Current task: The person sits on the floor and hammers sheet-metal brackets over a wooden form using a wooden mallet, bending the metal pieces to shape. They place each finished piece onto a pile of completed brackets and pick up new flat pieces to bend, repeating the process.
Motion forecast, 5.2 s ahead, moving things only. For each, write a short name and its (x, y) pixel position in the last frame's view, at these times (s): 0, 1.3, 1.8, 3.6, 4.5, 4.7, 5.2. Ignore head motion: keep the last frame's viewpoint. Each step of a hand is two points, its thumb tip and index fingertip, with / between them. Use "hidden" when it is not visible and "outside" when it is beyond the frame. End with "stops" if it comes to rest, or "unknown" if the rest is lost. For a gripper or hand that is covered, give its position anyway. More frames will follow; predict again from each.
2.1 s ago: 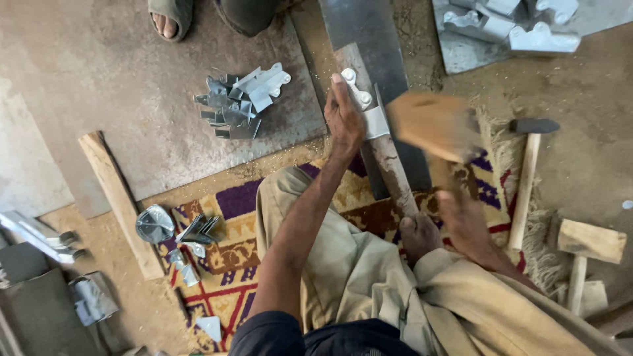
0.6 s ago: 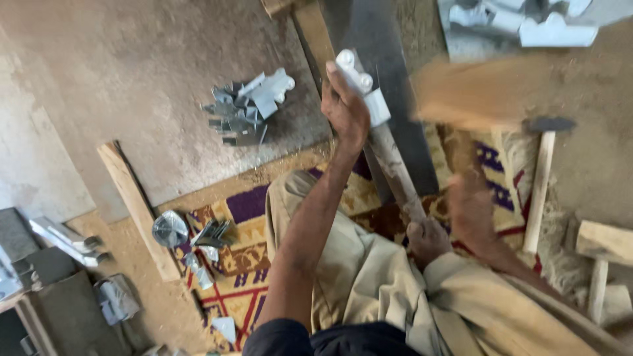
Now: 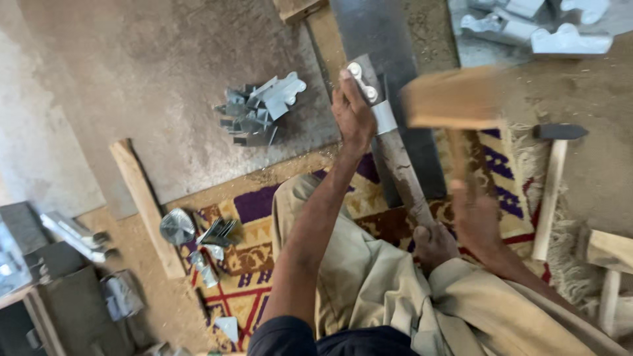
wooden mallet with brown block head: (453, 101) (433, 102) (499, 65) (504, 155) stops
lobed sheet-metal bracket: (376, 103) (371, 80) (372, 83) outside (503, 43) stops
long round brown forming bar: (395, 154) (395, 154) (394, 152) (392, 145) (382, 108) (388, 123) (396, 137)
left hand: (343, 75)/(363, 88) (344, 61)/(361, 59) (357, 81)/(391, 99) outside (405, 95)/(372, 79) (407, 99)/(368, 81) (411, 104)/(372, 88)
right hand: (458, 177)/(461, 171) (443, 186)/(457, 203) (487, 186)/(477, 198) (438, 189)/(442, 187) (361, 164)/(367, 157) (398, 170)/(404, 163) (399, 242)/(403, 236)

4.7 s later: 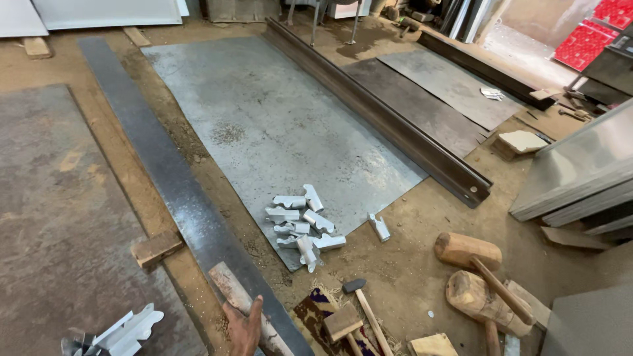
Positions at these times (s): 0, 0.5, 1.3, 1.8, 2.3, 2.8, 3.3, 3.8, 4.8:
wooden mallet with brown block head: (342, 322) (342, 322) (342, 322) (342, 322) (333, 299) (327, 233) (266, 285) (270, 284) (332, 245)
lobed sheet-metal bracket: (133, 331) (133, 331) (141, 315) (152, 331) (246, 299) (247, 310) (245, 314) (245, 316) (252, 306)
long round brown forming bar: (252, 316) (261, 326) (262, 313) stops
left hand: (261, 296)/(227, 296) (264, 302)/(231, 303) (139, 302)/(111, 318) (145, 325)/(132, 322) (241, 285)/(223, 285) (205, 288)/(226, 295) (208, 287)/(226, 295) (207, 287)/(222, 297) (209, 280)/(221, 296)
right hand: (272, 353)/(275, 346) outside outside outside (343, 355)/outside (337, 302)/(327, 312) (303, 323)/(309, 340) (307, 324)/(313, 340) (317, 309)/(319, 329)

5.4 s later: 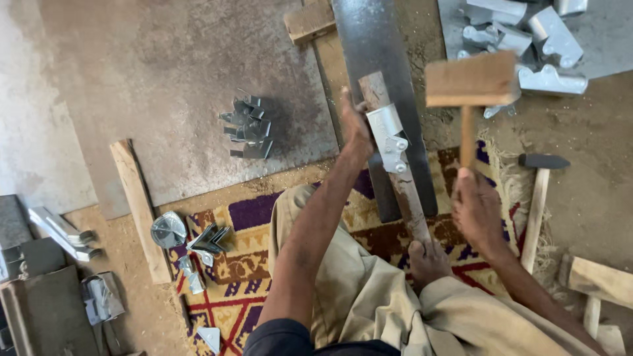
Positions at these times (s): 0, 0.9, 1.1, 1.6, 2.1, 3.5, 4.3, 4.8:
wooden mallet with brown block head: (471, 81) (582, 98) (435, 98) (429, 120) (455, 125) (570, 98) (501, 135) (447, 125)
lobed sheet-metal bracket: (389, 136) (392, 140) (388, 140) (387, 134) (385, 138) (383, 120) (382, 128) (382, 130)
left hand: (352, 91)/(379, 99) (344, 88)/(373, 85) (341, 84)/(375, 85) (353, 85)/(398, 90) (346, 80)/(365, 84) (358, 96)/(361, 105) (352, 101)/(376, 112) (359, 102)/(369, 97)
right hand: (465, 178)/(457, 193) (493, 195)/(474, 206) (452, 190)/(451, 203) (450, 196)/(448, 201) (462, 213)/(467, 210) (512, 227)/(489, 233) (467, 216)/(459, 226) (461, 212)/(457, 217)

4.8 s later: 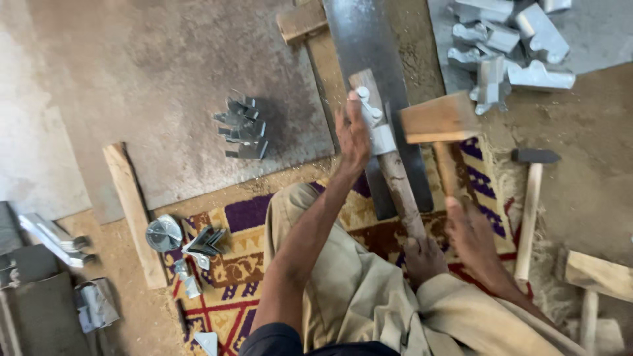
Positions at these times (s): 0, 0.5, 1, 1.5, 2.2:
wooden mallet with brown block head: (439, 120) (437, 113) (521, 90) (422, 129) (426, 110)
lobed sheet-metal bracket: (376, 125) (372, 100) (375, 105) (371, 111) (371, 118)
left hand: (353, 97)/(363, 93) (354, 89)/(347, 76) (348, 81)/(360, 87) (347, 90)/(365, 102) (347, 94)/(355, 93)
right hand: (455, 203)/(451, 209) (453, 195)/(447, 203) (469, 195)/(466, 198) (448, 202)/(453, 195) (438, 192)/(438, 199)

